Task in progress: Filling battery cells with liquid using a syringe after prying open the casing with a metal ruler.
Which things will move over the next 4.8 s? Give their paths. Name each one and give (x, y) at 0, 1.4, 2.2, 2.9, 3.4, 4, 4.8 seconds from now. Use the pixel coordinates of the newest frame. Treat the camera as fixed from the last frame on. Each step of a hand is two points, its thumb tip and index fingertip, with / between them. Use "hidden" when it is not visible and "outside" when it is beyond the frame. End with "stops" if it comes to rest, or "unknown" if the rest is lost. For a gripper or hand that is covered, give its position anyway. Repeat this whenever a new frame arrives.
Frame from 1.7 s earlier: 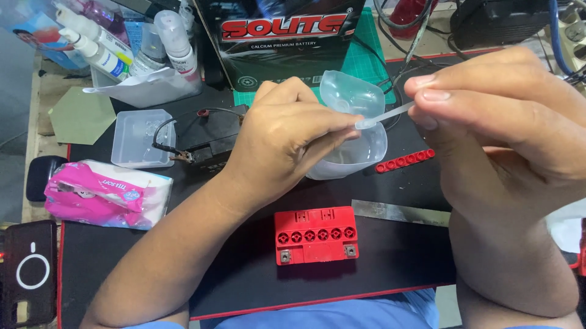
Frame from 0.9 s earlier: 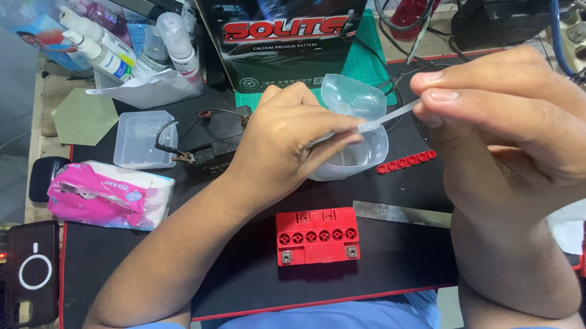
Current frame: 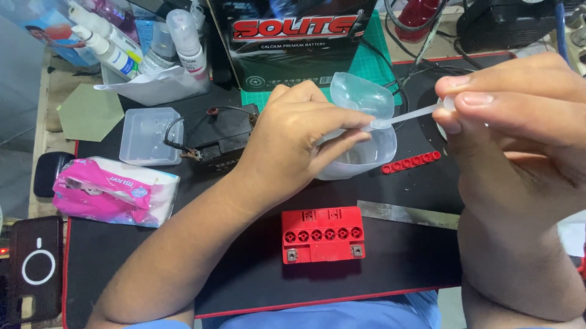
clear plastic syringe: (382, 123) (464, 201) (382, 234) (378, 233) stops
left hand: (366, 136)/(368, 127) (421, 219)/(427, 208) (369, 244)/(378, 234) (367, 245)/(373, 233) (366, 244)/(375, 234) stops
right hand: (444, 100)/(472, 113) (460, 197)/(476, 172) (391, 245)/(460, 236) (383, 236)/(428, 232) (388, 234)/(414, 234) (388, 232)/(412, 231) (386, 233)/(394, 234)

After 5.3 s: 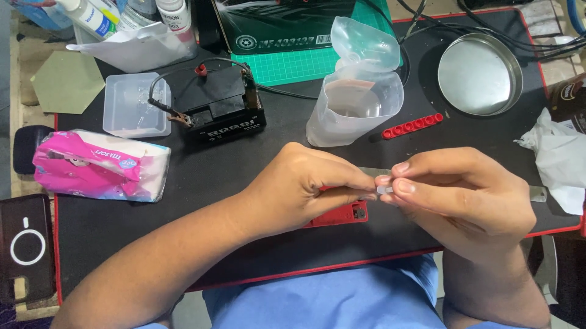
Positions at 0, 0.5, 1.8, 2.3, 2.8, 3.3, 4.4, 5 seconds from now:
clear plastic syringe: (382, 190) (380, 189) (427, 172) (454, 59) (401, 45) (383, 53) (379, 54) (385, 55)
left hand: (369, 200)/(380, 190) (369, 200)/(380, 189) (417, 196)/(420, 178) (448, 86)/(456, 53) (396, 61)/(405, 41) (377, 70)/(381, 51) (370, 76)/(372, 61) (370, 77)/(372, 65)
right hand: (392, 190)/(398, 191) (389, 190)/(392, 191) (445, 168)/(450, 153) (488, 37)/(515, 16) (404, 45)/(424, 30) (393, 32)/(399, 40) (399, 19)/(404, 39) (408, 15)/(412, 25)

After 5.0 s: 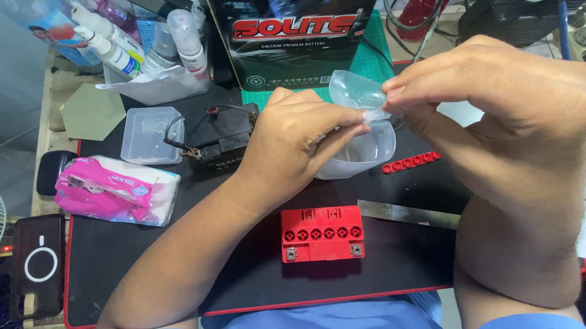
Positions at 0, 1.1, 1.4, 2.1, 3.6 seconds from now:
right hand: (390, 88)/(393, 98) (416, 75)/(441, 89) (415, 76)/(443, 90) (414, 73)/(448, 88) (362, 130)/(400, 51)

